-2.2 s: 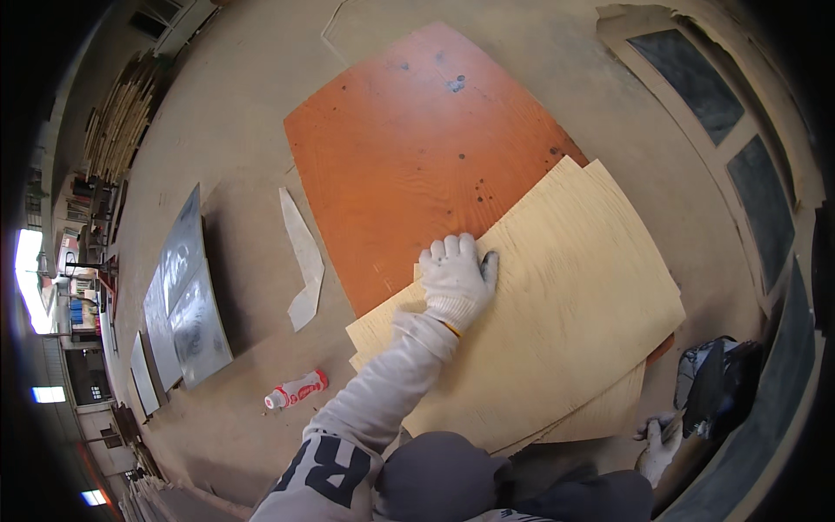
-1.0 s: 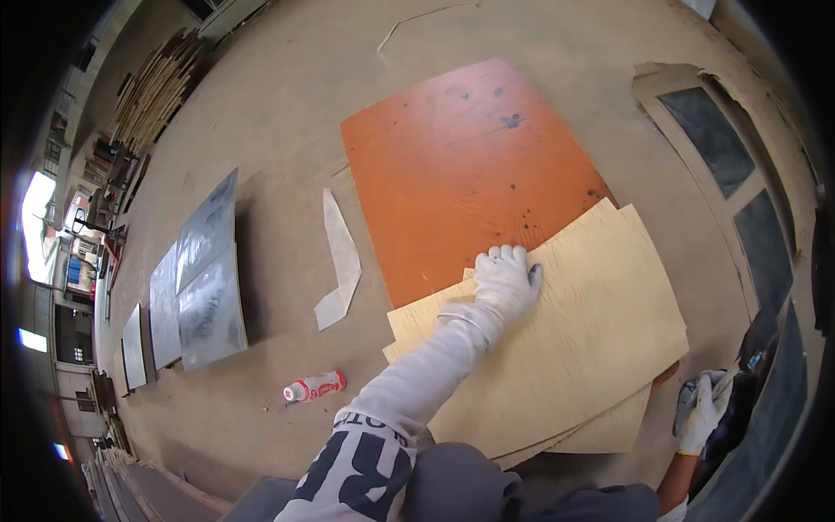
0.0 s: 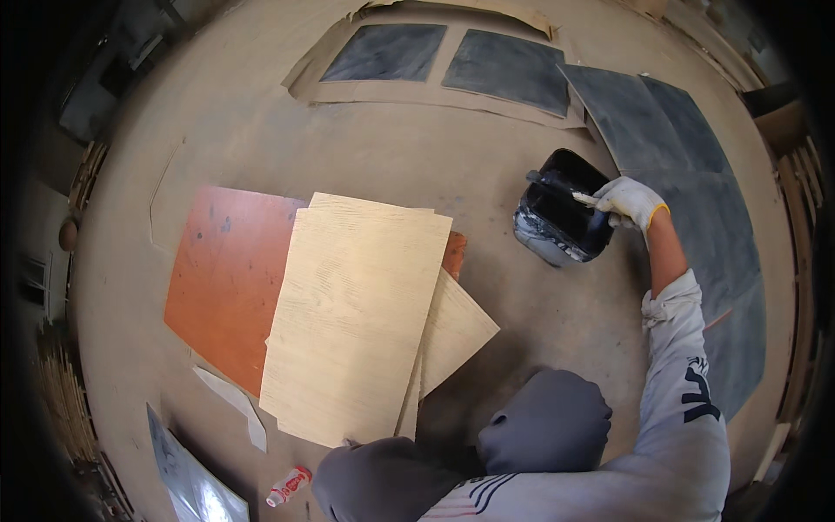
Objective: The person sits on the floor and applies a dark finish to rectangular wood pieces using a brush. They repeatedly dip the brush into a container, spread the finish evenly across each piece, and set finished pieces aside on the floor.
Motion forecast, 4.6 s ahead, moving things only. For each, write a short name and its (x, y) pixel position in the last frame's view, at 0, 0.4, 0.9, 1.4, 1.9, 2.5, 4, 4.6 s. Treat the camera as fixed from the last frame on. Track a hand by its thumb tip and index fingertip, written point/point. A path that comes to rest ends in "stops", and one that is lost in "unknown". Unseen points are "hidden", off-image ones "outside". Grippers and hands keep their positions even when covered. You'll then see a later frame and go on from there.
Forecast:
wide paint brush with pale handle: (564, 192) (584, 209) (555, 184) (573, 185) (580, 213) (577, 213) (337, 344) (312, 370)
left hand: (320, 441)/(305, 447) (312, 424)/(313, 430) (314, 428)/(327, 437) (323, 446)/(317, 447) (304, 473)/(286, 464) (315, 476)/(302, 474) (329, 507)/(313, 497) outside/(334, 516)
right hand: (605, 206)/(599, 204) (600, 219)/(599, 216) (562, 198)/(560, 198) (588, 192)/(576, 191) (584, 211)/(583, 208) (592, 218)/(587, 213) (399, 330)/(373, 315) (359, 355)/(348, 350)

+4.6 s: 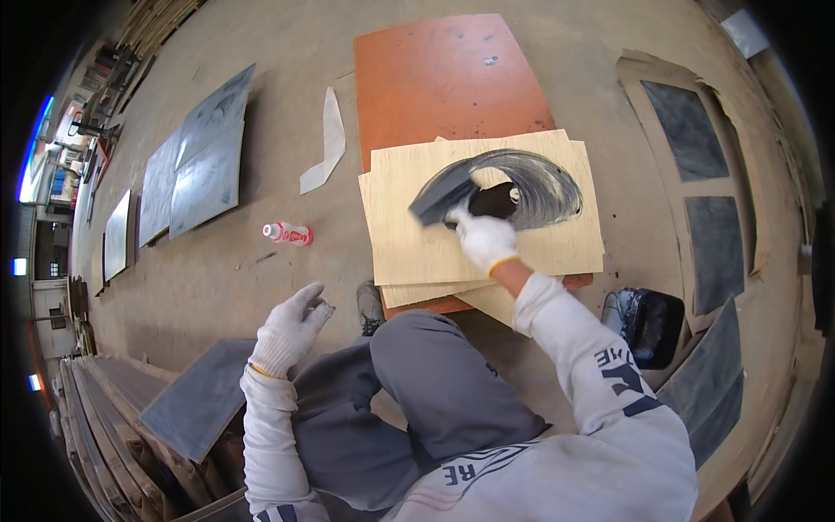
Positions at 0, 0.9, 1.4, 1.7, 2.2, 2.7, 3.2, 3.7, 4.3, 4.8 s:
wide paint brush with pale handle: (449, 200) (433, 236) (492, 268) (501, 266) (481, 169) (466, 167) (389, 196) (447, 173) (428, 159) (389, 157)
rectangular wood veneer sheet: (483, 209) (483, 209) (483, 209) (483, 209) (483, 209) (472, 210) (460, 206) (452, 208) (454, 204) (446, 203)
left hand: (325, 310)/(317, 287) (326, 309)/(319, 284) (314, 309)/(306, 284) (312, 310)/(303, 286) (358, 298)/(345, 280) (388, 295)/(376, 290) (383, 290)/(384, 288) stops
right hand: (463, 227)/(458, 215) (455, 265)/(443, 250) (502, 303)/(498, 283) (506, 302)/(508, 283) (503, 191)/(494, 179) (488, 186)/(481, 172) (417, 190)/(406, 191) (472, 182)/(462, 169) (431, 178)/(434, 167) (385, 177)/(399, 169)

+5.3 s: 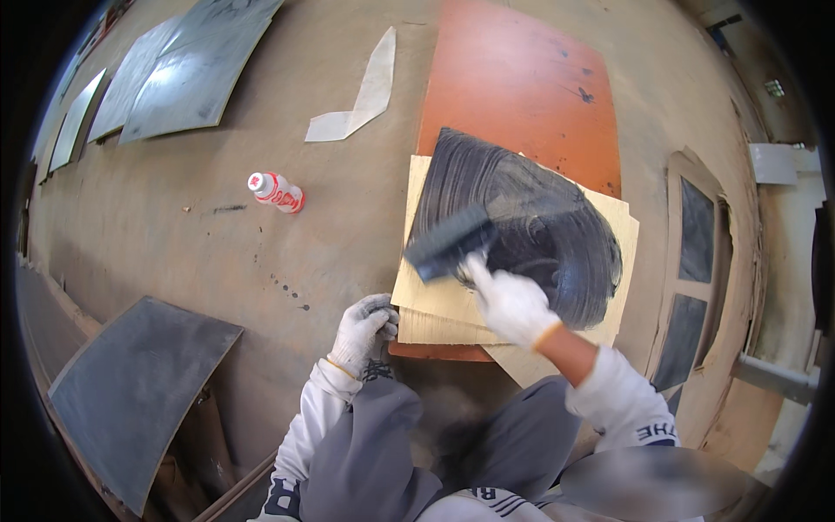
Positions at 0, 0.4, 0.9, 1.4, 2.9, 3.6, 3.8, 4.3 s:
wide paint brush with pale handle: (457, 248) (454, 272) (440, 248) (525, 256) (518, 288) (504, 278) (573, 306) (574, 311)
left hand: (386, 312)/(393, 300) (384, 312)/(396, 297) (363, 304)/(370, 286) (337, 311)/(343, 293) (327, 314)/(333, 298) (342, 307)/(346, 290) (322, 311)/(326, 294) (325, 281)/(330, 261)
right hand: (482, 293)/(474, 260) (490, 304)/(477, 282) (479, 283)/(462, 256) (598, 270)/(589, 247) (539, 250)/(536, 238) (518, 239)/(515, 226) (595, 275)/(592, 263) (599, 282)/(596, 272)

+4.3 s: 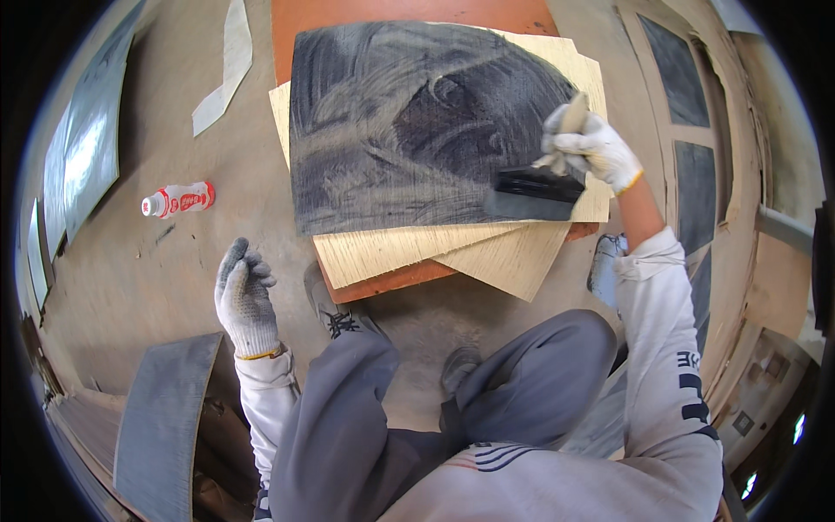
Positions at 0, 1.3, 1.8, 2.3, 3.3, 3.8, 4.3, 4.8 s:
wide paint brush with pale handle: (539, 183) (540, 190) (570, 179) (578, 147) (589, 117) (587, 142) (561, 154) (566, 70)
left hand: (239, 263)/(242, 240) (542, 133)/(555, 163) (575, 121)/(586, 155) (566, 104)/(589, 120) (572, 106)/(582, 104) (564, 138)/(572, 128) (533, 142)/(544, 134) (542, 72)/(545, 65)
right hand: (557, 137)/(551, 126) (655, 429)/(660, 403) (627, 434)/(642, 407) (610, 429)/(639, 397) (598, 437)/(633, 405) (595, 437)/(632, 403) (598, 433)/(632, 402) (603, 422)/(630, 386)

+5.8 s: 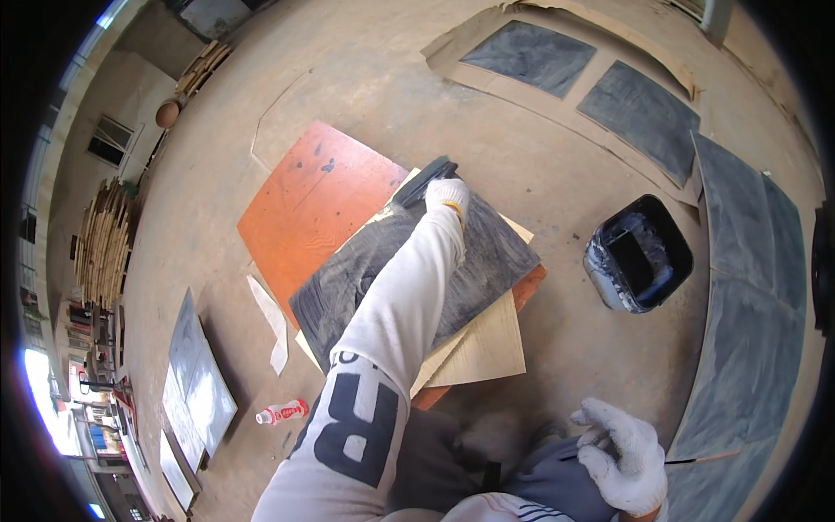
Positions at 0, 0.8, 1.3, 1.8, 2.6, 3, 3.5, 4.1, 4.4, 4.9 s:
wide paint brush with pale handle: (428, 184) (380, 240) (407, 211) (414, 188) (417, 190) (440, 279) (438, 287) (381, 255) (425, 270) (482, 267)
left hand: (454, 194)/(453, 193) (387, 252)/(387, 245) (416, 228)/(415, 220) (429, 212)/(425, 204) (430, 207)/(430, 203) (430, 313)/(430, 286) (472, 336)/(453, 298) (347, 412)/(353, 398) (348, 438)/(352, 427) (364, 444)/(365, 436)
right hand: (584, 449)/(592, 400) (586, 459)/(581, 416) (585, 465)/(583, 422) (581, 468)/(579, 425) (579, 466)/(576, 423) (576, 454)/(573, 411) (473, 330)/(469, 292) (410, 276)/(403, 263) (447, 285)/(433, 270) (510, 282)/(495, 264)

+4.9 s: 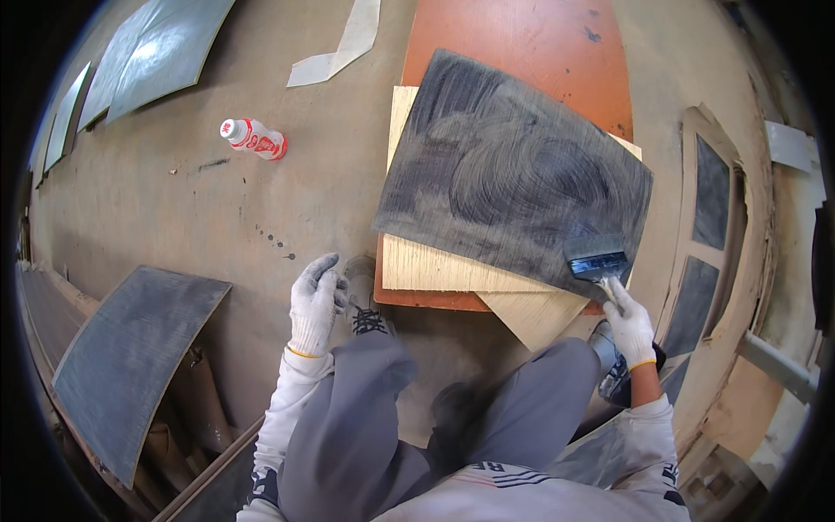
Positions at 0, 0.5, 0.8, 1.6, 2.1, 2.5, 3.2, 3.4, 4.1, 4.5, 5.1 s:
wide paint brush with pale handle: (599, 265) (528, 276) (528, 276) (518, 272) (529, 259) (522, 189) (479, 108) (449, 154) (458, 202) (594, 220) (616, 239)
left hand: (331, 272)/(334, 257) (342, 263)/(344, 247) (337, 262)/(340, 245) (345, 260)/(349, 244) (347, 262)/(350, 246) (354, 251)/(355, 233) (350, 250)/(352, 236) (344, 254)/(345, 239) (341, 254)/(342, 240) (325, 257)/(327, 243) (358, 227)/(366, 222)
right hand: (604, 301)/(605, 276) (526, 325)/(535, 292) (532, 325)/(539, 292) (529, 325)/(535, 293) (542, 312)/(551, 279) (534, 231)/(539, 200) (540, 116)/(502, 100) (511, 137)/(474, 140) (526, 195)/(496, 196) (604, 258)/(606, 230) (620, 277)/(622, 255)

